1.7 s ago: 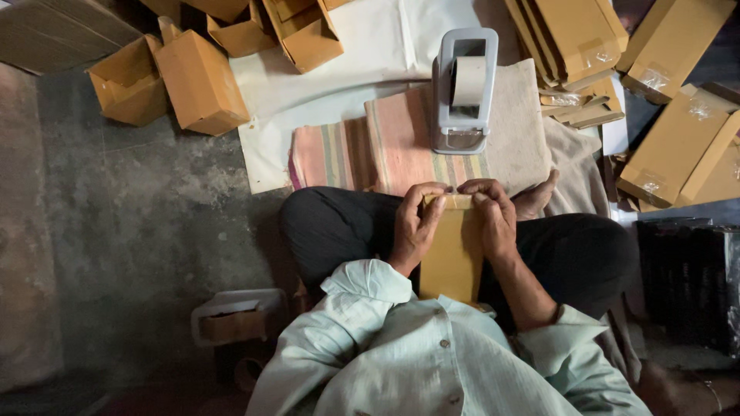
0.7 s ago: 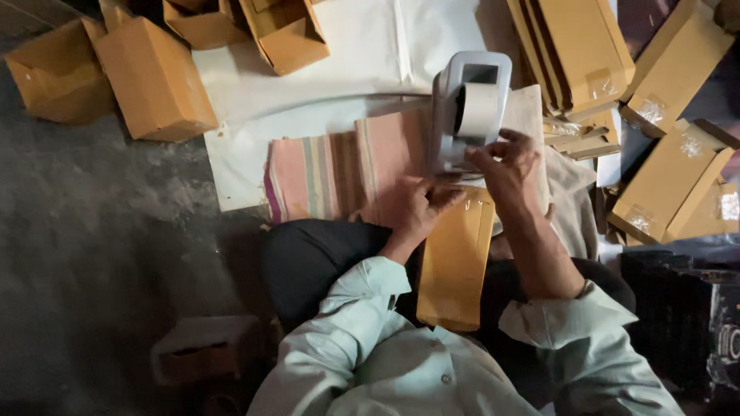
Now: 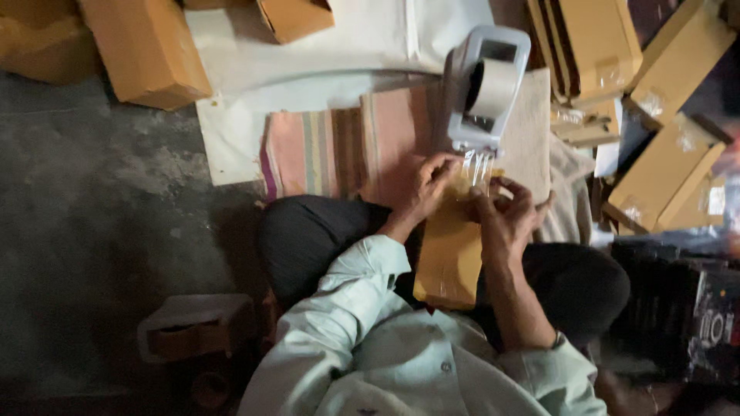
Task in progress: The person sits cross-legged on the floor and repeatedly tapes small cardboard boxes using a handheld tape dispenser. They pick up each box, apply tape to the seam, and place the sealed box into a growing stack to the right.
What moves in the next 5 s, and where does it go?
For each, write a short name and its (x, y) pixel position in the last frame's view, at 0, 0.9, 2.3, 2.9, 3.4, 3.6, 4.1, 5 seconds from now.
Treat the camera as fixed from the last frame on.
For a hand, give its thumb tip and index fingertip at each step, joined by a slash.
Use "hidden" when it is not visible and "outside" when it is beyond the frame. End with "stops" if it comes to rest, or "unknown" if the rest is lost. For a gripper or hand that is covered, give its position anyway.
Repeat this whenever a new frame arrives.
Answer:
small brown cardboard box: (453, 240) (459, 233) (454, 244) (463, 290) (449, 276) (452, 272) (490, 227) (470, 208)
left hand: (454, 163)/(461, 162) (455, 160)/(464, 161) (463, 186)/(463, 184) (492, 289)/(461, 258) (455, 229)/(427, 217) (459, 209)/(444, 205) (480, 154)/(461, 148) (409, 167)/(404, 179)
right hand: (476, 192)/(495, 185) (468, 181)/(495, 199) (463, 215)/(468, 200) (448, 273)/(467, 252) (452, 282)/(460, 260) (463, 270)/(464, 252) (504, 229)/(503, 213) (528, 198)/(541, 192)

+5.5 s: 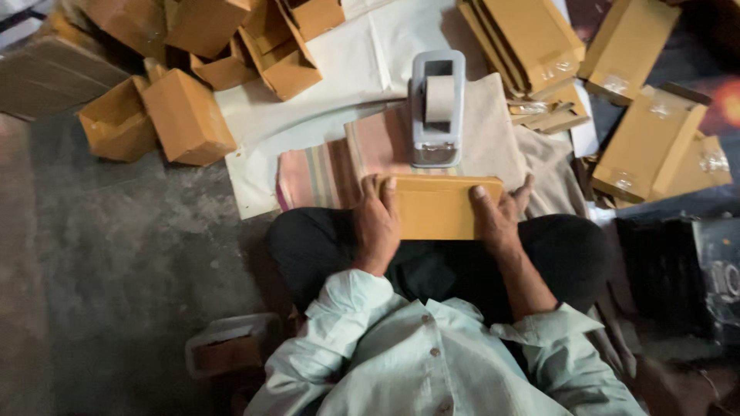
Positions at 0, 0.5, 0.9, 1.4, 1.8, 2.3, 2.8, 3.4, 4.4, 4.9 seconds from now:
small brown cardboard box: (439, 207) (621, 101) hidden hidden hidden hidden hidden hidden hidden hidden
small brown cardboard box: (647, 143) (647, 143) (647, 143) (647, 143) (647, 143) (604, 160) (403, 227) (396, 240) (396, 260) (406, 245)
left hand: (391, 179)/(384, 177) (377, 188)/(386, 187) (385, 199)/(381, 214) (397, 201)/(385, 213) (396, 201)/(383, 212) (390, 203)/(382, 210) (395, 202)/(400, 204) (411, 215)/(413, 211) (400, 220)/(407, 216) (404, 216)/(411, 210)
right hand: (481, 191)/(474, 192) (686, 134)/(659, 110) (505, 199)/(502, 204) (510, 198)/(514, 197) (560, 155)/(583, 144) (584, 167)/(590, 171) (449, 297)/(446, 273) (452, 225)/(465, 201) (469, 217)/(469, 214) (470, 213)/(453, 205)

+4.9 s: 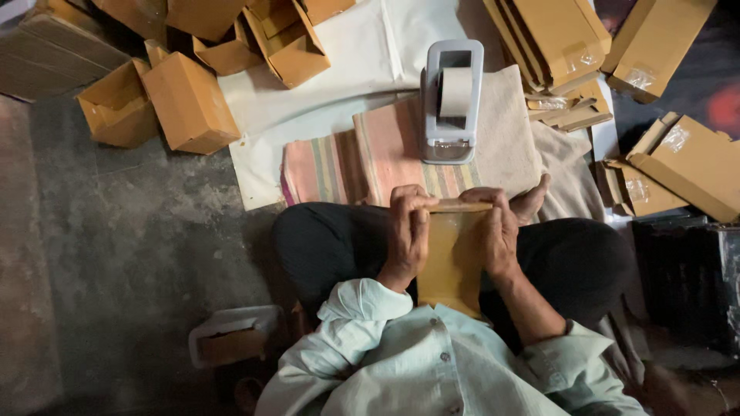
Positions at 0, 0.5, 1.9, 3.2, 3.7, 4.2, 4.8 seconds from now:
small brown cardboard box: (451, 257) (461, 242) (416, 212) (417, 210) (409, 214) (411, 214) (417, 216)
left hand: (424, 207)/(431, 200) (446, 194)/(437, 178) (444, 176)/(443, 166) (440, 173)/(441, 168) (443, 174)/(448, 166) (438, 171)/(442, 166) (434, 171)/(441, 170)
right hand: (492, 205)/(473, 194) (469, 199)/(482, 174) (466, 172)/(474, 166) (484, 160)/(487, 169) (467, 164)/(469, 163) (460, 182)/(481, 180) (456, 185)/(476, 194)

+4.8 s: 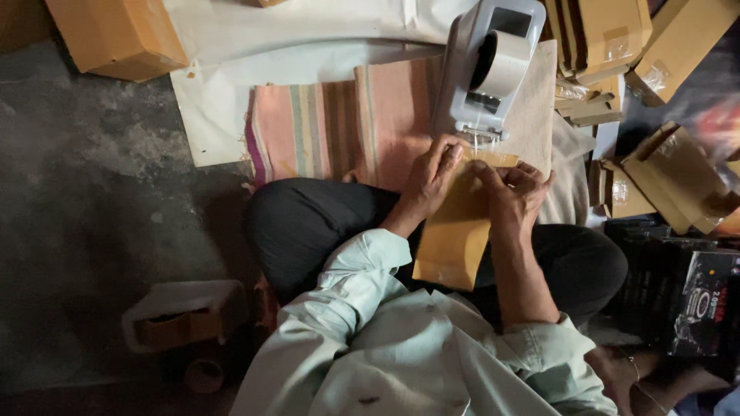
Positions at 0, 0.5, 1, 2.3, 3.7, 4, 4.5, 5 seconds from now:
small brown cardboard box: (460, 220) (458, 216) (457, 221) (451, 235) (458, 245) (461, 247) (456, 228) outside
left hand: (457, 147)/(461, 145) (462, 150)/(459, 146) (470, 141)/(468, 148) (463, 164)/(465, 167) (409, 208)/(404, 192) (414, 216)/(408, 188) (416, 207)/(410, 188) (443, 213)/(432, 164)
right hand: (475, 165)/(490, 177) (471, 170)/(526, 164) (475, 174)/(480, 166) (462, 191)/(467, 180) (518, 222)/(525, 205) (502, 233)/(501, 213) (496, 223)/(499, 204) outside

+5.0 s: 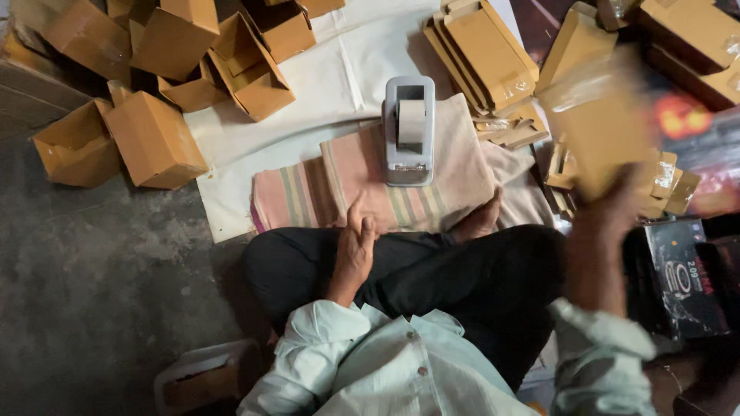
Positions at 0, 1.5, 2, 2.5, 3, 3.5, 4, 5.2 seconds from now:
small brown cardboard box: (575, 46) (484, 169) (390, 238) (401, 261) (404, 265) (405, 272) (409, 270) (408, 263)
left hand: (368, 219)/(362, 191) (370, 219)/(376, 211) (370, 223)/(358, 196) (384, 236)/(362, 199) (371, 214)/(377, 218) (378, 222)/(387, 206) (389, 213)/(385, 194) (407, 212)/(400, 198)
right hand: (639, 163)/(623, 153) (488, 244)/(488, 234) (399, 235)/(415, 199) (405, 231)/(419, 206) (424, 215)/(419, 205) (429, 214)/(420, 210) (420, 218)/(422, 205) (412, 182)/(413, 197)

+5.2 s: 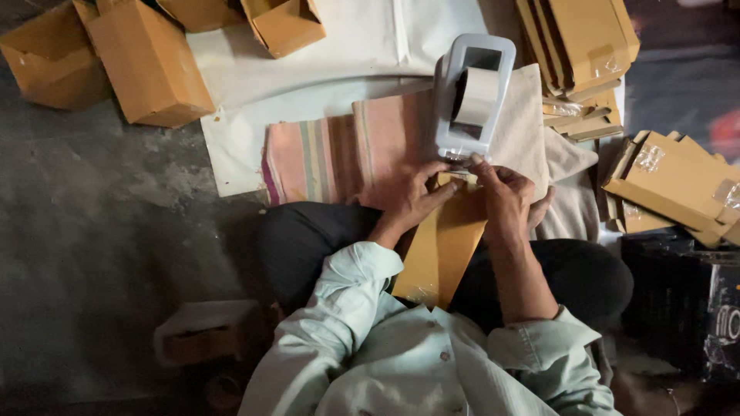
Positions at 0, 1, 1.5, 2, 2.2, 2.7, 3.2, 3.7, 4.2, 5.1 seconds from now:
small brown cardboard box: (443, 240) (446, 253) (451, 253) (453, 246) (452, 247) (453, 244) (452, 242) (459, 240) stops
left hand: (456, 186)/(448, 167) (464, 193)/(460, 174) (465, 200)/(463, 172) (466, 187)/(467, 174) (460, 183)/(462, 175) (453, 177)/(458, 173) (450, 177)/(454, 176) (454, 170)/(461, 171) (443, 173)/(451, 176) (443, 177)/(446, 175)
right hand: (480, 157)/(473, 173) (500, 187)/(507, 182) (485, 140)/(477, 143) (481, 151)/(485, 152) (480, 175)/(482, 174) (474, 190)/(496, 180) (484, 184)/(505, 179) (473, 198)/(498, 196) (476, 195)/(511, 184) (468, 202)/(501, 197)

